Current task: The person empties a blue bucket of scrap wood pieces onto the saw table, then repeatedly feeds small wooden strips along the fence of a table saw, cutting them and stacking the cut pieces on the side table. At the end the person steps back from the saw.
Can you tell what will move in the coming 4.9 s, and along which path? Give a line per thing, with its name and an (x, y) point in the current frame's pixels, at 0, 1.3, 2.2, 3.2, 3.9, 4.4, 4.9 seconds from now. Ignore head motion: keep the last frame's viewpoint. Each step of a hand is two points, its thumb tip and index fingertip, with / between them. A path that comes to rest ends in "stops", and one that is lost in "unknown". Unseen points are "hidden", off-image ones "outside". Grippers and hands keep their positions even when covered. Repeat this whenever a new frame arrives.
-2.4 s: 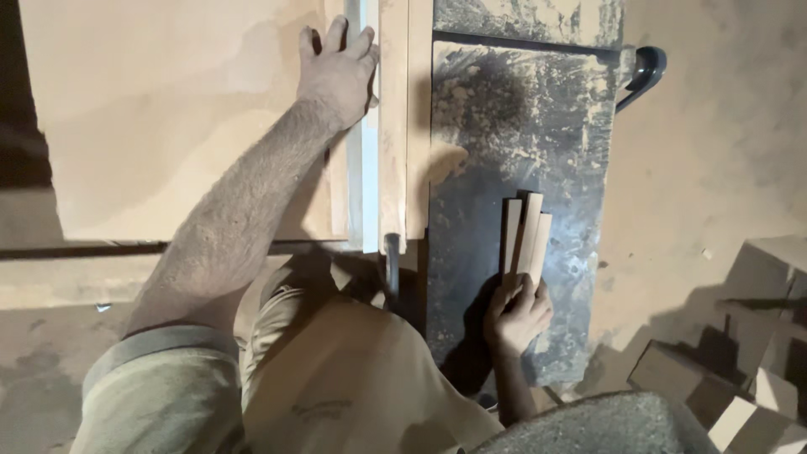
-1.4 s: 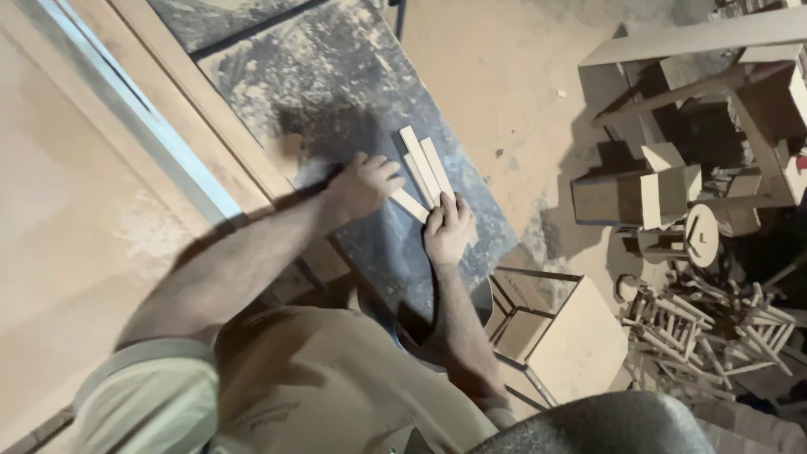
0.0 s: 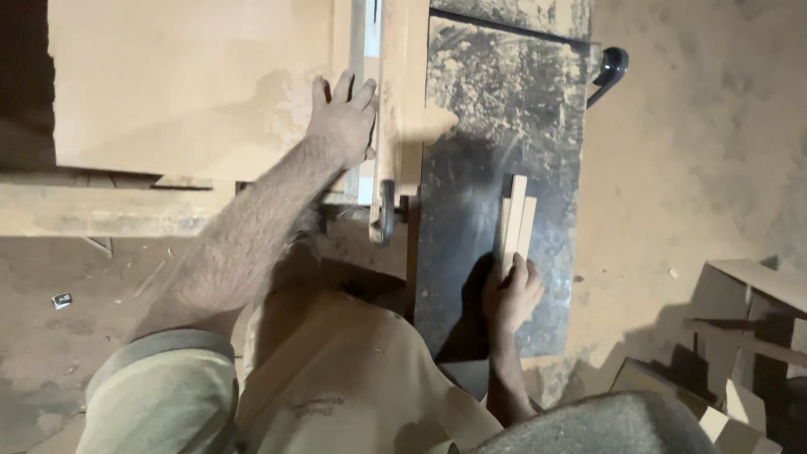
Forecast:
bunch of wooden strips: (516, 227) (513, 253) (508, 233) (499, 224) (479, 225) (482, 236) (483, 232)
small wooden strip: hidden hidden (477, 247) (372, 115) (369, 52) outside hidden
left hand: (368, 154)/(369, 95) (465, 117)/(462, 122) (456, 235)/(465, 231) (370, 153)/(371, 116) (364, 59)/(370, 20) outside (464, 180)/(443, 176)
right hand: (500, 265)/(519, 255) (511, 289)/(526, 281) (505, 271)/(514, 259) (499, 258)/(519, 251) (490, 259)/(503, 244) (485, 266)/(511, 249) (473, 266)/(498, 255)

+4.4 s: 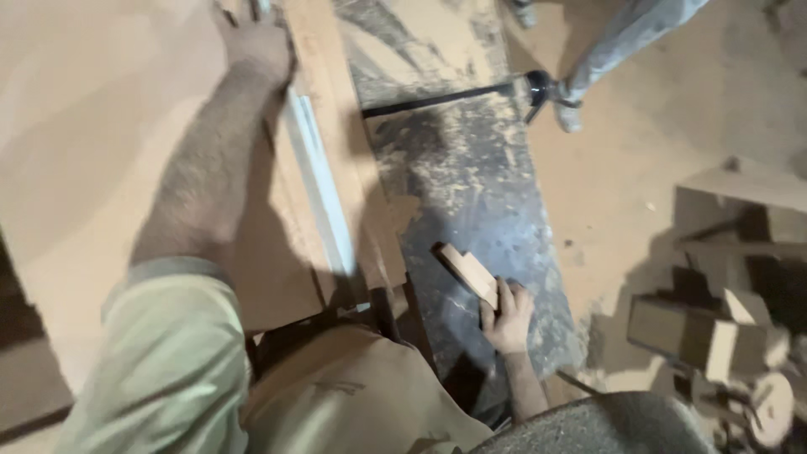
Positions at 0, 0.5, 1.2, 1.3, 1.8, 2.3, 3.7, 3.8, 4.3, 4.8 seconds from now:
bunch of wooden strips: (470, 274) (470, 269) (468, 267) (462, 266) (462, 287) (452, 286) hidden hidden (481, 296) (475, 301)
small wooden strip: hidden hidden (347, 244) (336, 231) (337, 221) (321, 176) hidden hidden hidden hidden
small wooden strip: hidden hidden hidden hidden hidden hidden (340, 244) (338, 237) (331, 234) (309, 171)
left hand: (283, 52)/(279, 33) (438, 245)/(418, 246) (350, 259)/(342, 234) (338, 242)/(331, 218) (344, 241)/(331, 210) (320, 182)/(305, 144) (340, 266)/(326, 232) (343, 265)/(330, 231) (336, 247)/(316, 208) (313, 178)/(291, 137)
right hand: (482, 301)/(500, 278) (472, 304)/(490, 286) (475, 296)/(477, 291) (470, 301)/(476, 286) (476, 317)/(481, 303) (462, 324)/(466, 309) (370, 289)/(372, 266) (392, 299)/(396, 282) (475, 336)/(481, 321) (474, 342)/(479, 328)

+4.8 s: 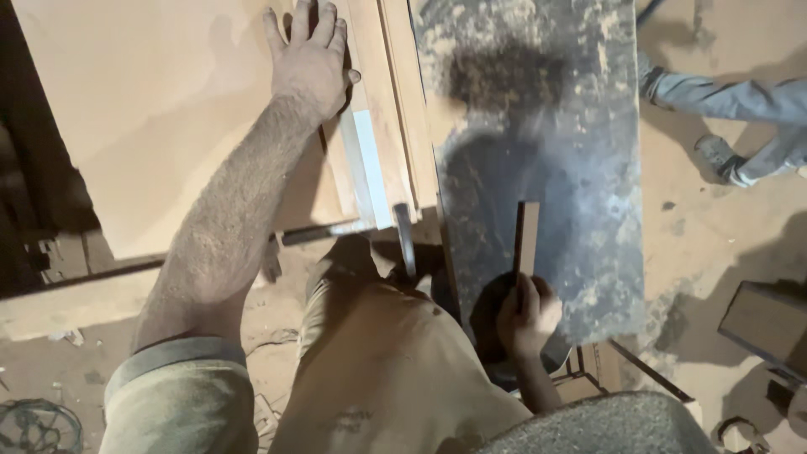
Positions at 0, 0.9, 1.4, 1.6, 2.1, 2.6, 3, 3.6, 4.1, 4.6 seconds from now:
bunch of wooden strips: (526, 243) (489, 168) (374, 138) (377, 121) (367, 101) (354, 29) outside hidden hidden hidden
small wooden strip: (352, 63) outside hidden hidden hidden hidden hidden hidden hidden hidden
left hand: (355, 72)/(334, 19) outside (371, 171)/(365, 133) (383, 162)/(377, 127) (367, 104)/(361, 80) (348, 30)/outside outside outside (329, 75)/(307, 21) (169, 222)/(141, 203)
right hand: (516, 288)/(525, 274) (478, 230)/(490, 208) (386, 196)/(392, 169) (439, 223)/(456, 198) (501, 265)/(513, 251) (501, 276)/(513, 260) (498, 286)/(512, 272) (500, 263)/(516, 251) (509, 260)/(522, 254) (496, 265)/(511, 256)

